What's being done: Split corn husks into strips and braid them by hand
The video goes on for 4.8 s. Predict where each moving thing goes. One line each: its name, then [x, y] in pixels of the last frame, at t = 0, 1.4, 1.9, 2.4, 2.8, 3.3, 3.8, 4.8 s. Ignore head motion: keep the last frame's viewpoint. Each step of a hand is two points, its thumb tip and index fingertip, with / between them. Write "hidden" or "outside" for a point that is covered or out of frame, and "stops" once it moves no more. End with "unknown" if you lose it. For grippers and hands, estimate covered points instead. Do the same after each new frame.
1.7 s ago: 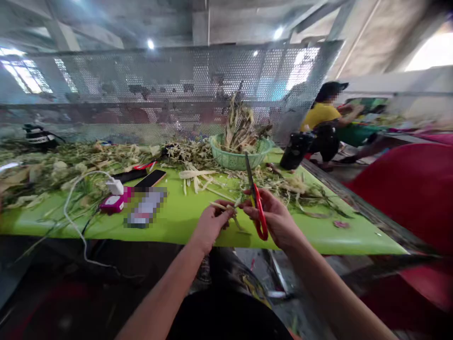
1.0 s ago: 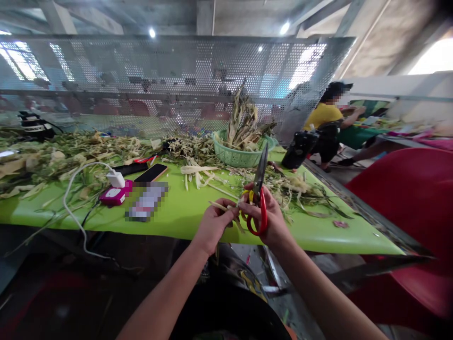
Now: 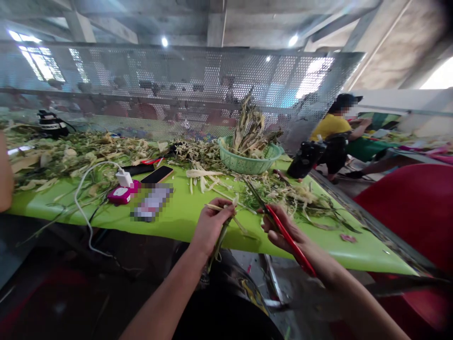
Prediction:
red and yellow scissors: [277, 225] [274, 231] [263, 212] [270, 212] [269, 214] [268, 212] [266, 211] [269, 209]
braided corn husk piece: [228, 219] [229, 224] [240, 226] [248, 224] [247, 219] [246, 220] [247, 219] [233, 214]
left hand: [235, 205]/[232, 207] [235, 211]/[235, 211] [249, 223]/[240, 215] [253, 227]/[246, 223] [250, 222]/[244, 219] [249, 221]/[246, 217] [253, 223]/[245, 218] [207, 201]/[219, 204]
right hand: [264, 235]/[262, 208] [260, 237]/[257, 230] [249, 221]/[250, 204] [256, 218]/[257, 203] [252, 223]/[256, 206] [252, 219]/[257, 202] [252, 217]/[255, 200] [255, 209]/[260, 197]

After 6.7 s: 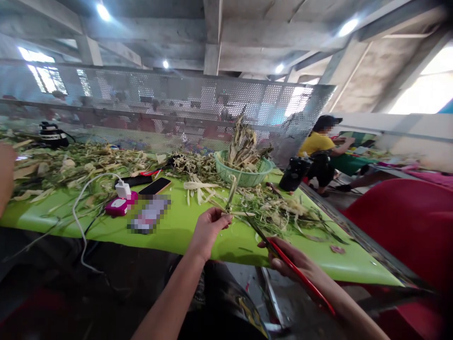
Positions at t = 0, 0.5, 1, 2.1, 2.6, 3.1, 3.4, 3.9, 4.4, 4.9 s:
red and yellow scissors: [285, 258] [279, 258] [278, 258] [270, 266] [273, 261] [267, 257] [265, 259] [265, 260] [266, 258] [282, 234]
braided corn husk piece: [229, 202] [232, 206] [232, 209] [242, 215] [240, 221] [244, 233] [243, 235] [243, 236] [244, 236] [235, 218]
left hand: [235, 215]/[227, 217] [235, 219]/[229, 221] [235, 220]/[229, 223] [232, 224]/[230, 225] [229, 226]/[227, 226] [234, 230]/[231, 232] [234, 231]/[231, 234] [235, 234]/[235, 237] [237, 233]/[233, 237] [231, 223]/[228, 222]
right hand: [270, 257]/[260, 244] [263, 257]/[256, 253] [264, 257]/[256, 254] [264, 253]/[250, 254] [268, 258]/[250, 244] [261, 258]/[245, 248] [261, 259]/[245, 254] [259, 263]/[245, 253] [257, 260]/[246, 256] [276, 231]/[274, 219]

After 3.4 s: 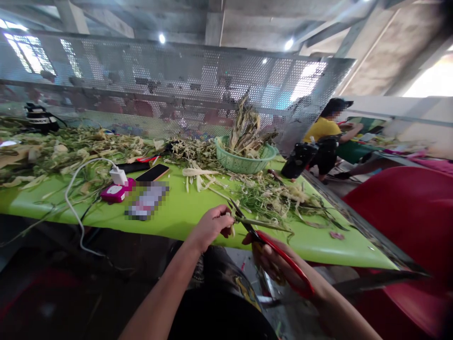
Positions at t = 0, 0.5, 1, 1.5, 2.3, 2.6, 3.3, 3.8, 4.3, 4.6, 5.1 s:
red and yellow scissors: [266, 246] [266, 246] [266, 245] [283, 221] [287, 212] stops
braided corn husk piece: [244, 222] [244, 223] [244, 223] [236, 205] [233, 211] [233, 206] [233, 201] [240, 180] [238, 173] [237, 177] [239, 171]
left hand: [234, 218]/[231, 221] [236, 221]/[235, 224] [237, 221]/[234, 224] [231, 211]/[228, 209] [233, 210]/[231, 213] [228, 202]/[231, 205] [230, 194]/[226, 198] [237, 166]/[236, 172] [241, 166]/[239, 169] [240, 171]/[236, 172] [241, 174]/[239, 175]
right hand: [261, 246]/[245, 240] [260, 250]/[244, 239] [257, 247]/[245, 242] [277, 218]/[276, 206] [235, 209]/[236, 213] [243, 203]/[242, 210] [241, 198]/[238, 204] [245, 171]/[245, 176] [243, 164]/[243, 169] [243, 168]/[242, 172] [243, 169]/[243, 173]

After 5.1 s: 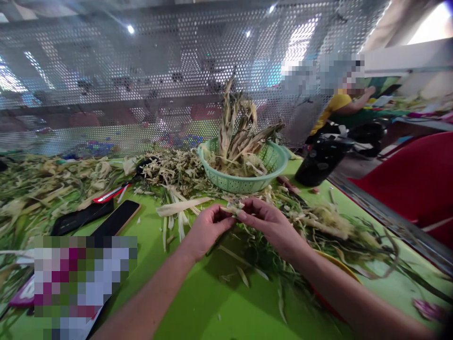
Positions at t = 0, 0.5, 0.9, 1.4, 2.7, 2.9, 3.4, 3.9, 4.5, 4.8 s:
braided corn husk piece: [234, 212] [239, 211] [244, 211] [232, 208] [231, 215] [225, 207] [228, 209] [230, 211] [226, 217] [232, 213]
left hand: [238, 220]/[235, 214] [242, 226]/[236, 223] [246, 229]/[241, 235] [240, 224]/[235, 221] [232, 217]/[227, 215] [228, 218]/[225, 212] [217, 210]/[220, 195] [225, 215]/[227, 211] [222, 210]/[222, 212] [227, 213]/[228, 213]
right hand: [240, 212]/[240, 212] [245, 207]/[248, 214] [247, 205]/[251, 211] [244, 207]/[243, 204] [239, 219]/[242, 221] [242, 214]/[245, 215] [241, 215]/[241, 213] [243, 214]/[242, 210] [235, 230]/[232, 231] [246, 213]/[246, 210]

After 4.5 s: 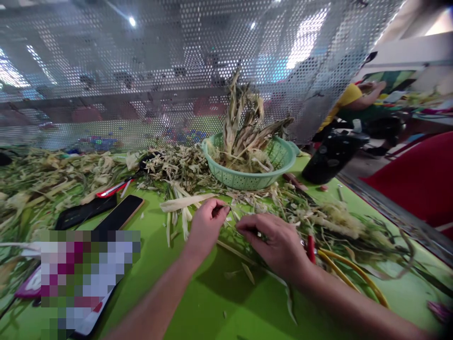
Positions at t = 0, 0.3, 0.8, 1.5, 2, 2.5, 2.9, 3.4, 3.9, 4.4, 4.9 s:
braided corn husk piece: [233, 213] [239, 210] [247, 220] [243, 207] [236, 207] [236, 209] [232, 209] [248, 236] [240, 219] stops
left hand: [228, 206]/[228, 208] [234, 210]/[235, 210] [241, 218]/[244, 223] [236, 209]/[236, 212] [231, 208]/[232, 211] [234, 211]/[236, 213] [230, 207]/[229, 210] [253, 235]/[250, 236] [247, 223]/[245, 225] [244, 217]/[244, 223] [242, 218]/[241, 220]
right hand: [242, 227]/[239, 228] [254, 210]/[254, 207] [248, 211]/[250, 209] [251, 210]/[249, 205] [249, 215]/[249, 217] [246, 215]/[247, 223] [241, 222]/[249, 239] [252, 209]/[253, 216] [247, 211]/[245, 216] [245, 213]/[249, 221] [244, 215]/[249, 221]

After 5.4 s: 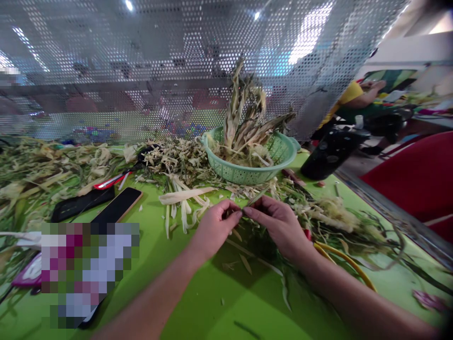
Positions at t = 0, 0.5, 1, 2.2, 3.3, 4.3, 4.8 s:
left hand: [244, 212]/[244, 215] [241, 210]/[241, 211] [245, 211]/[240, 212] [240, 208]/[236, 211] [222, 186]/[225, 188] [235, 202]/[232, 206] [236, 201]/[232, 207]
right hand: [244, 207]/[249, 213] [245, 207]/[246, 214] [247, 204]/[247, 208] [245, 206]/[247, 206] [249, 200]/[248, 203] [241, 212]/[239, 213] [237, 216]/[240, 221]

